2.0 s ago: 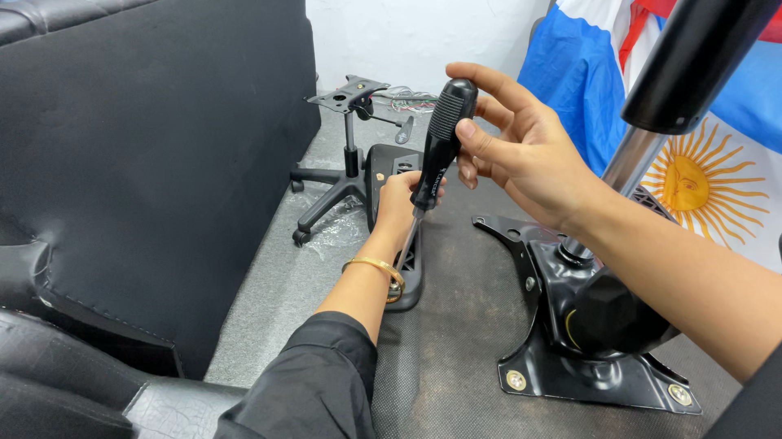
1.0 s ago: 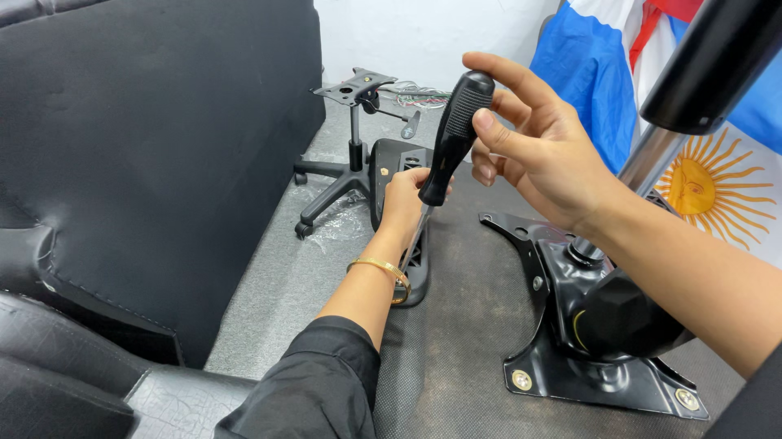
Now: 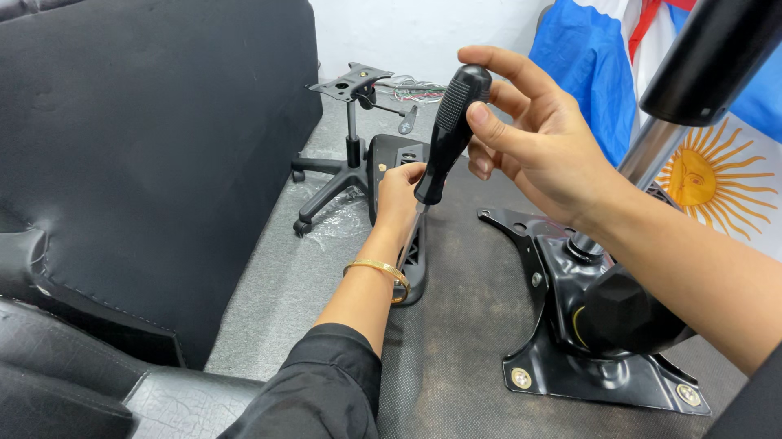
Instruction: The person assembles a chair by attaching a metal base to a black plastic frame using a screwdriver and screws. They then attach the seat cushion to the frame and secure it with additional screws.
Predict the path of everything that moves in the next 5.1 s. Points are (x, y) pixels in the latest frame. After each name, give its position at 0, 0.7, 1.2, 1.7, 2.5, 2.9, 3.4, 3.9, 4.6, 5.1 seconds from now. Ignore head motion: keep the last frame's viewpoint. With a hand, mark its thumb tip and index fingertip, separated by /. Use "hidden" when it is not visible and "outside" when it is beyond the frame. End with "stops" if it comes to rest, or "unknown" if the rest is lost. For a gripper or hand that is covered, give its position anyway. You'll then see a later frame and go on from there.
left hand: (438, 170)/(440, 177) (424, 196)/(396, 208) (424, 198)/(397, 210) (423, 200)/(389, 199) (424, 190)/(426, 188) (425, 189)/(426, 189) (430, 172)/(423, 183) (422, 152)/(431, 169) (429, 169)/(433, 174) (431, 173)/(433, 175)
right hand: (474, 115)/(463, 59) (472, 110)/(457, 52) (479, 113)/(461, 58) (480, 114)/(463, 64) (465, 131)/(458, 63) (470, 124)/(458, 62) (474, 114)/(464, 60) (470, 110)/(456, 65) stops

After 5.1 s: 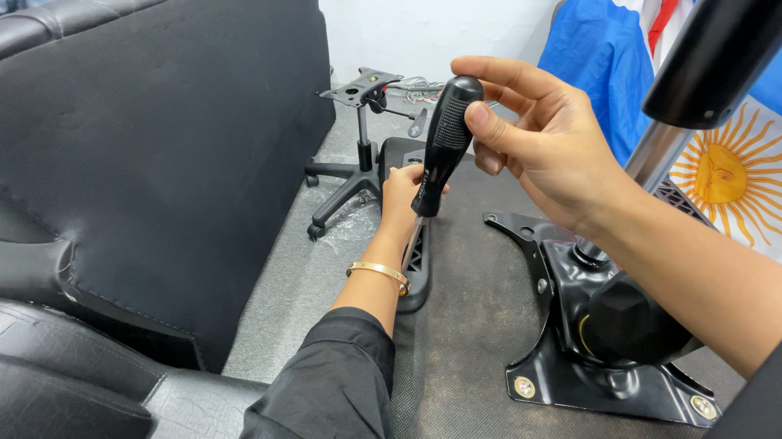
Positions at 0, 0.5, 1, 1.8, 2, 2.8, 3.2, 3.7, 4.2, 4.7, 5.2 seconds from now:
black-handled screwdriver: (439, 168) (437, 169) (438, 168) (444, 167) (448, 169) (452, 168) (460, 167) (461, 170) (462, 170) (459, 163) (460, 162)
left hand: (441, 176)/(444, 177) (441, 175)/(446, 175) (440, 173)/(448, 178) (439, 174)/(449, 180) (442, 177)/(450, 182) (451, 183)/(454, 187) (453, 187)/(452, 193) (454, 189)/(451, 192) (452, 180)/(449, 189) (454, 189)/(459, 189) (455, 185)/(460, 187)
right hand: (473, 116)/(457, 69) (478, 112)/(452, 72) (471, 115)/(453, 74) (476, 120)/(461, 72) (479, 120)/(466, 74) (488, 111)/(472, 73) (490, 111)/(479, 77) (484, 117)/(478, 85) (483, 114)/(481, 85) (488, 110)/(483, 76) (494, 106)/(482, 70)

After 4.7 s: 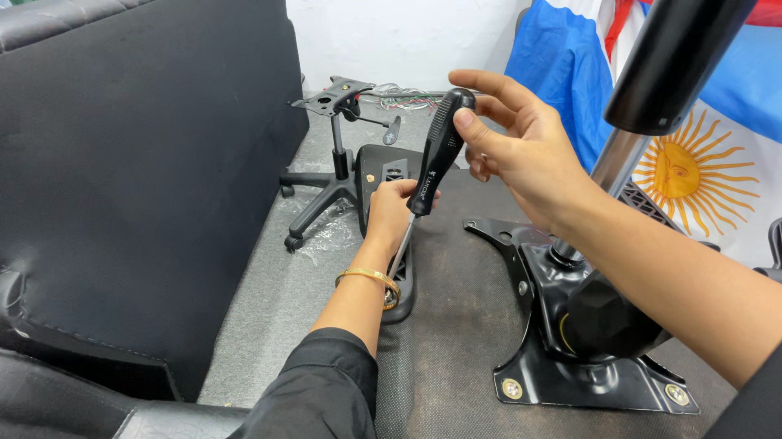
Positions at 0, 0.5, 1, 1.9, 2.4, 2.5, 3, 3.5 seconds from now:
left hand: (431, 195)/(436, 195) (431, 191)/(436, 193) (423, 172)/(426, 196) (384, 184)/(386, 184) (427, 169)/(434, 175) (427, 167)/(443, 179) (420, 166)/(432, 183) (429, 192)/(439, 195)

